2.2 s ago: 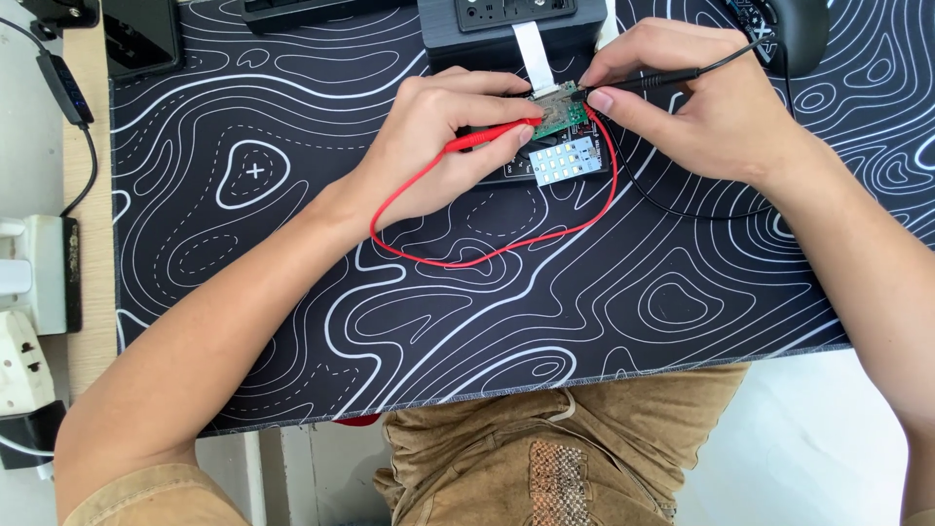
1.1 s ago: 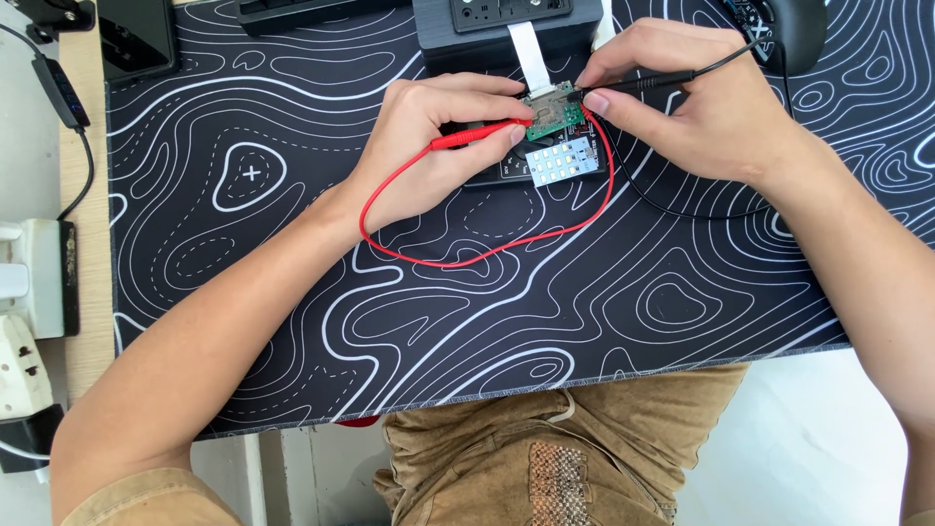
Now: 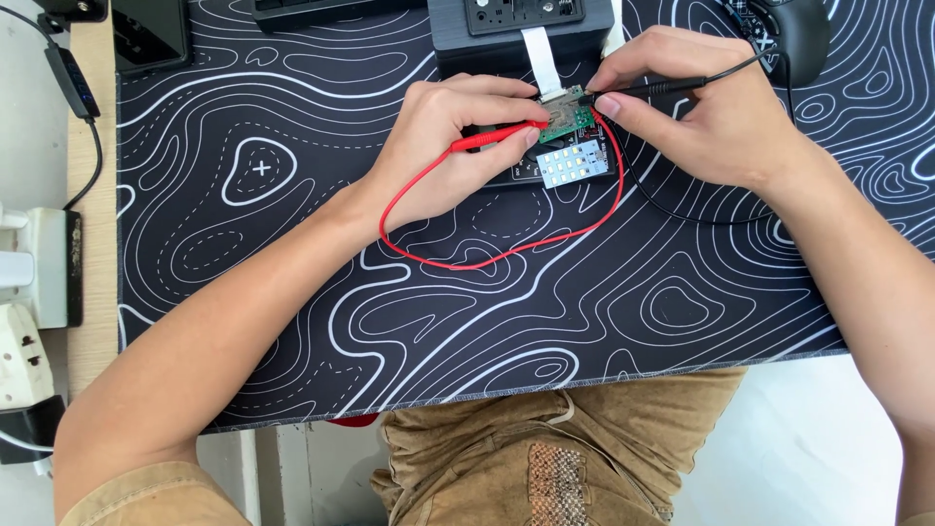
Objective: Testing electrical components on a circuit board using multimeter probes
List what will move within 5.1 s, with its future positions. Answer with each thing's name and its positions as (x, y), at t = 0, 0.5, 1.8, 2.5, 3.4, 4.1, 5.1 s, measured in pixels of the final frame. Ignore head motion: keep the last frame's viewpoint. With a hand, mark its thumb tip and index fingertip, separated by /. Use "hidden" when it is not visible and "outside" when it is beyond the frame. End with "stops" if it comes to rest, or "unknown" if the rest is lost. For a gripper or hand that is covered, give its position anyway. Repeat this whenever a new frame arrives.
black multimeter probe: (657, 88) (645, 95) (629, 102) (635, 96) (653, 84) (639, 88) (649, 81)
right hand: (602, 99)/(596, 88) (593, 108)/(588, 94) (577, 111)/(573, 94) (582, 104)/(581, 90) (594, 94)/(593, 89) (583, 101)/(580, 84) (591, 94)/(589, 84)

